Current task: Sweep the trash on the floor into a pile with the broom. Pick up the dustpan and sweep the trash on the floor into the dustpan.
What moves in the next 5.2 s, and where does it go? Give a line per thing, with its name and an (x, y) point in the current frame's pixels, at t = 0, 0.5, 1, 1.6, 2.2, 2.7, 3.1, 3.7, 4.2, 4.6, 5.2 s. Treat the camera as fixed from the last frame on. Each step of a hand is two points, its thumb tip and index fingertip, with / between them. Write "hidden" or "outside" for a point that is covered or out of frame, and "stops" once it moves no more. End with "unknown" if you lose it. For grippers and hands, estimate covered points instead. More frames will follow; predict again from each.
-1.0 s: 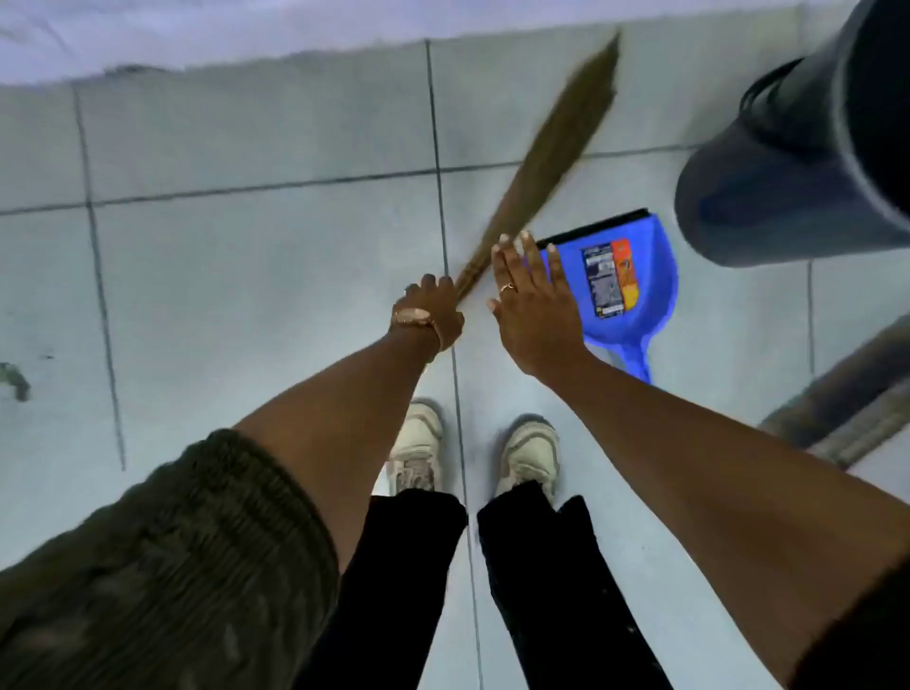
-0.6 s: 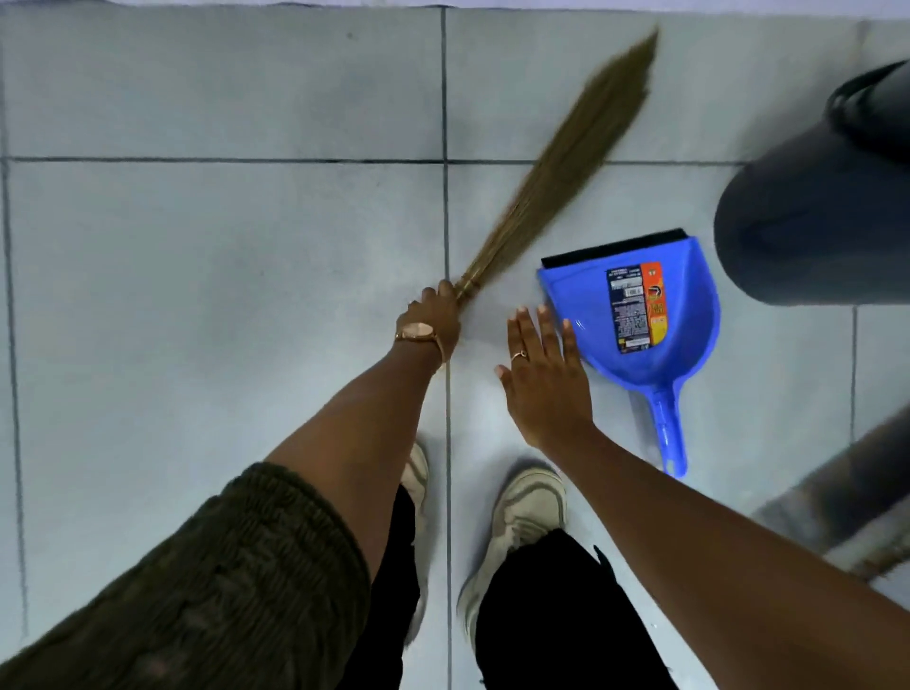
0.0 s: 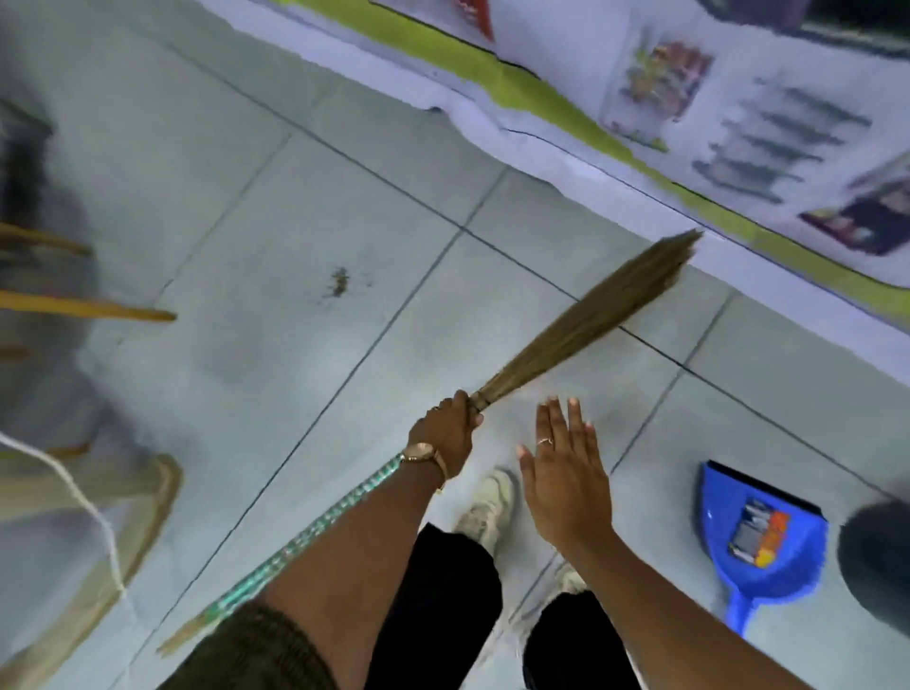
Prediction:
grass broom: (519, 373) (341, 337) (340, 330) (236, 329) (310, 350) (341, 285) (296, 240) (259, 248) (432, 307) (757, 512) (710, 471)
blue dustpan: (758, 538) (758, 538) (758, 538) (758, 538) (758, 538) (758, 538) (758, 538) (758, 538) (758, 538) (758, 538) (736, 517)
pile of brown crumbs: (340, 282) (340, 282) (340, 282) (340, 282) (340, 282) (380, 248) stops
left hand: (476, 414)/(465, 408) (331, 386)/(324, 392) (335, 369)/(333, 372) (250, 385)/(249, 397) (338, 404)/(328, 412) (357, 333)/(350, 342) (300, 274)/(290, 253) (259, 299)/(252, 266) (387, 385)/(383, 356) (684, 530)/(664, 508) (641, 491)/(634, 475)
right hand: (521, 439)/(545, 395) (354, 380)/(369, 347) (388, 371)/(391, 331) (341, 385)/(337, 335) (387, 394)/(385, 350) (393, 369)/(397, 325) (376, 334)/(385, 288) (352, 347)/(368, 287) (496, 454)/(535, 402) (758, 661)/(767, 645) (733, 611)/(743, 611)

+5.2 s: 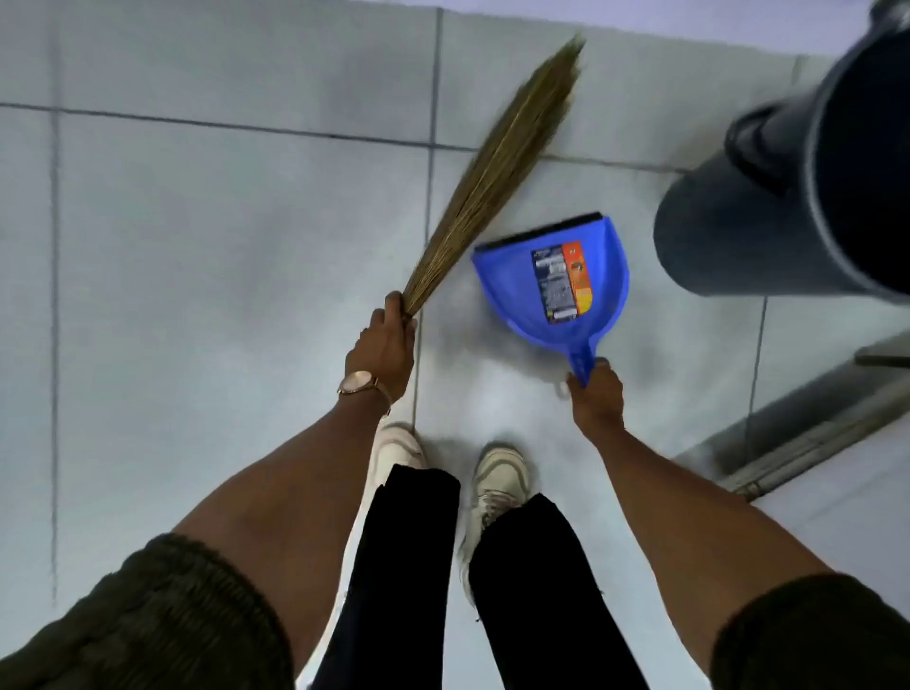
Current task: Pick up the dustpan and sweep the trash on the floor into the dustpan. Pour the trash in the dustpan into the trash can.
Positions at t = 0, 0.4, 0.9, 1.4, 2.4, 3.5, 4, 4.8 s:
grass broom: (448, 245) outside outside outside outside hidden hidden hidden
blue dustpan: (560, 285) (271, 287) (72, 265) (105, 233) (107, 222) (1, 115) outside outside
pile of brown crumbs: outside outside outside outside (71, 219) outside outside hidden
left hand: (412, 318)/(402, 304) outside outside outside outside unknown
right hand: (573, 380)/(585, 373) (293, 356)/(289, 301) outside (48, 240)/(44, 199) (80, 217)/(58, 176) outside unknown

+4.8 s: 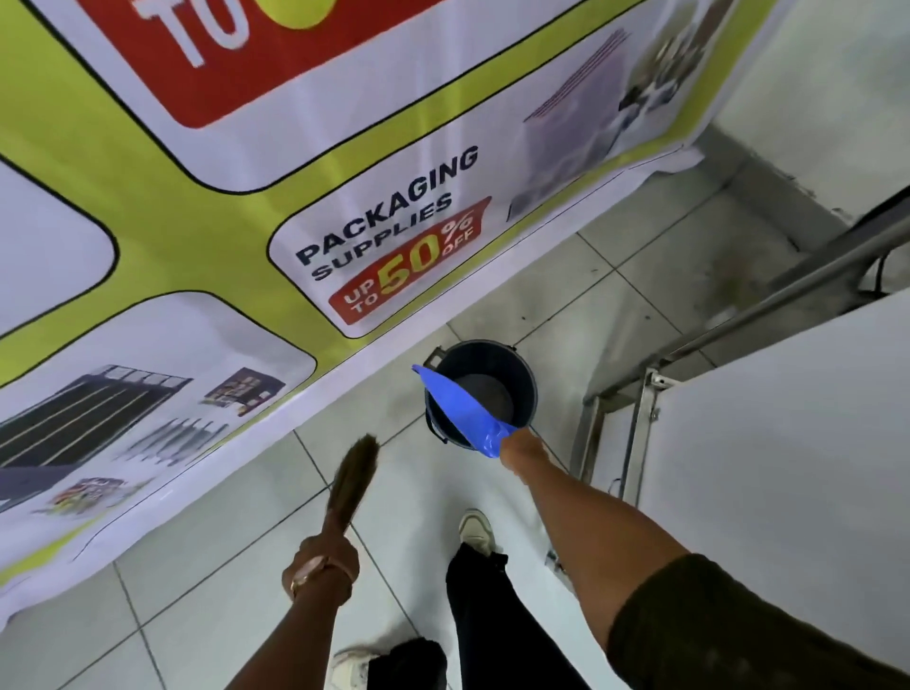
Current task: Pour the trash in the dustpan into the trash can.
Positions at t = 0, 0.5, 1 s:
grass broom: (343, 501) (360, 512) (317, 545)
blue dustpan: (466, 413) (476, 413) (412, 496)
left hand: (334, 542)/(334, 498) (353, 547)/(348, 507) (312, 602)/(297, 573)
right hand: (507, 446)/(519, 439) (502, 457)/(497, 461) (450, 562)/(457, 557)

